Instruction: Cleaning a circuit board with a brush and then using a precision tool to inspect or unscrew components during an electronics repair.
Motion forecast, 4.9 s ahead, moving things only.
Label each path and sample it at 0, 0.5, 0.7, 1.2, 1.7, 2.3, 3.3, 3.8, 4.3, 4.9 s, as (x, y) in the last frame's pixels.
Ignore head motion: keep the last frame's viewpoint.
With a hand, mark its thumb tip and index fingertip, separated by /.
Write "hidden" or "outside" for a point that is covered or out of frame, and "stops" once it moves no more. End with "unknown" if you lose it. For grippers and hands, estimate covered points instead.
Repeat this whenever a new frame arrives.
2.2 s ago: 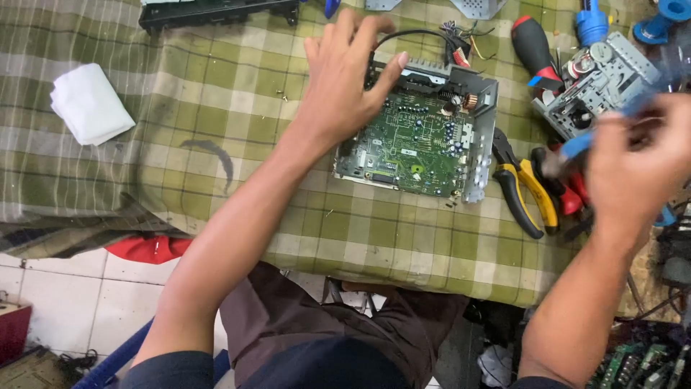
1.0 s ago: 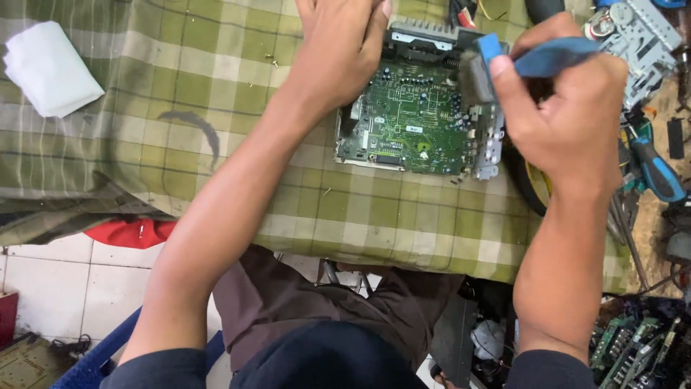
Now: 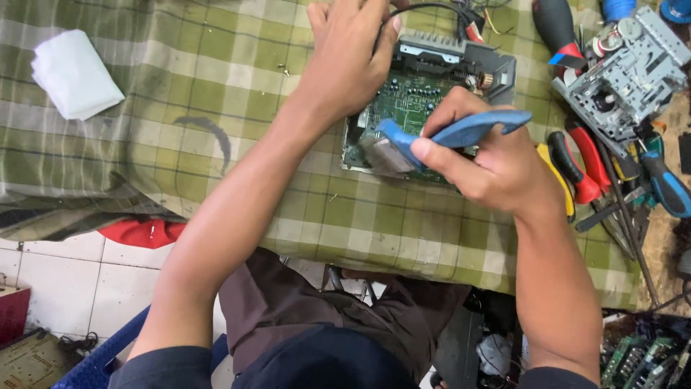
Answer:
blue-handled paintbrush: (443, 136) (493, 78) (519, 83) (532, 110) (509, 130) (481, 125) (457, 138) (452, 150) (448, 128) (484, 139)
right hand: (419, 144)/(428, 144) (468, 70)/(485, 76) (499, 81)/(517, 85) (510, 112)/(523, 113) (482, 136)/(504, 137) (449, 124)/(465, 127) (427, 144)/(452, 152) (421, 159)/(446, 164) (422, 125)/(444, 138) (458, 137)/(477, 147)

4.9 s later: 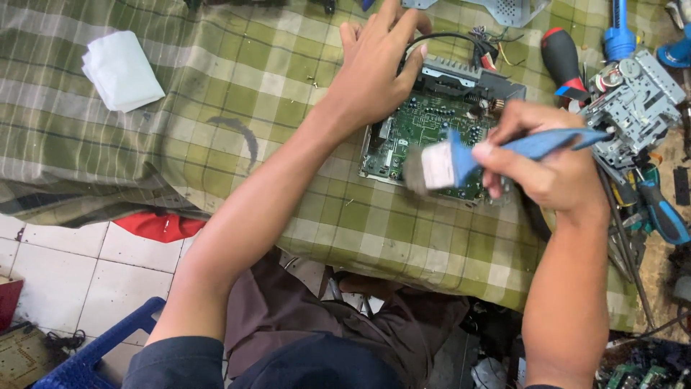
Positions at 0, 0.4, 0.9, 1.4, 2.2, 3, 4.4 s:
blue-handled paintbrush: (499, 155) (513, 134) (538, 142) (517, 154) (538, 174) (472, 150) (494, 125)
left hand: (421, 48)/(425, 39) (414, 42)/(421, 26) (409, 32)/(418, 19) (415, 44)/(421, 26) (417, 44)/(421, 28) (417, 46)/(418, 31) (415, 46)/(414, 35)
right hand: (475, 152)/(492, 162) (491, 130)/(518, 149) (515, 138)/(550, 148) (503, 150)/(516, 163) (515, 174)/(540, 188) (453, 156)/(444, 154) (474, 137)/(472, 137)

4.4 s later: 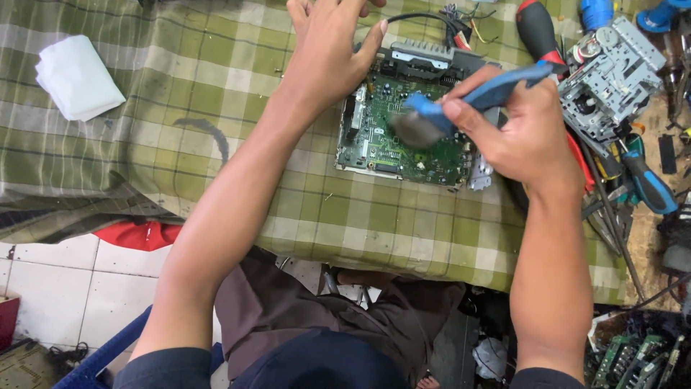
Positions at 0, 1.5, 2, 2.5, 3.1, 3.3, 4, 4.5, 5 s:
blue-handled paintbrush: (470, 103) (488, 94) (563, 90) (640, 85) (647, 89) stops
small black brush: (607, 200) (607, 200) (607, 200) (607, 200) (607, 200) (644, 224) (538, 104) (459, 126) (467, 113)
right hand: (444, 116)/(444, 116) (462, 84)/(462, 89) unknown

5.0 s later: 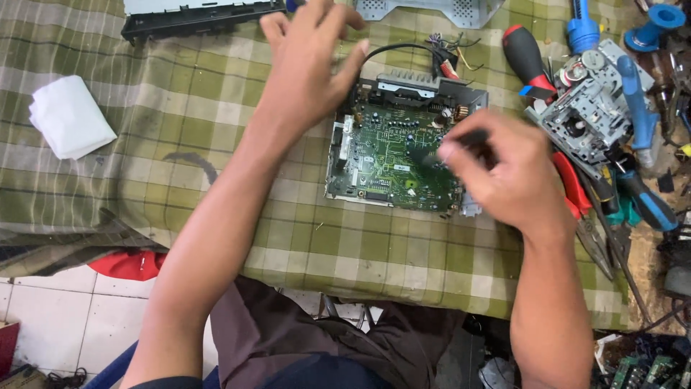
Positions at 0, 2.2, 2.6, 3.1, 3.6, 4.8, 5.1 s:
small black brush: (453, 147) (445, 128) (414, 150) (409, 169) (446, 160) hidden hidden
grey metal cassette mechanism: (592, 103) (592, 103) (592, 103) (592, 103) (592, 103) (611, 89) (642, 79)
right hand: (443, 153)/(444, 156) (436, 136)/(437, 133) (409, 158)/(407, 154) (404, 168)/(404, 163) (450, 142)/(449, 150) (584, 122)/outside (629, 110)/(688, 66)

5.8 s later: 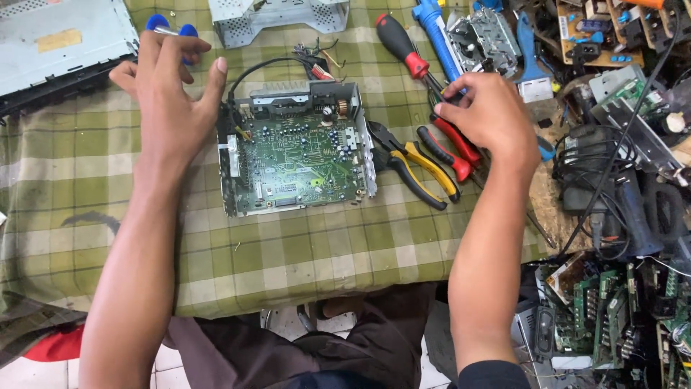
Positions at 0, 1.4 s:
black and red screwdriver: (401, 45) (374, 67)
left hand: (222, 60)/(207, 50) (236, 74)/(220, 58)
right hand: (437, 108)/(443, 100) (414, 93)/(423, 85)

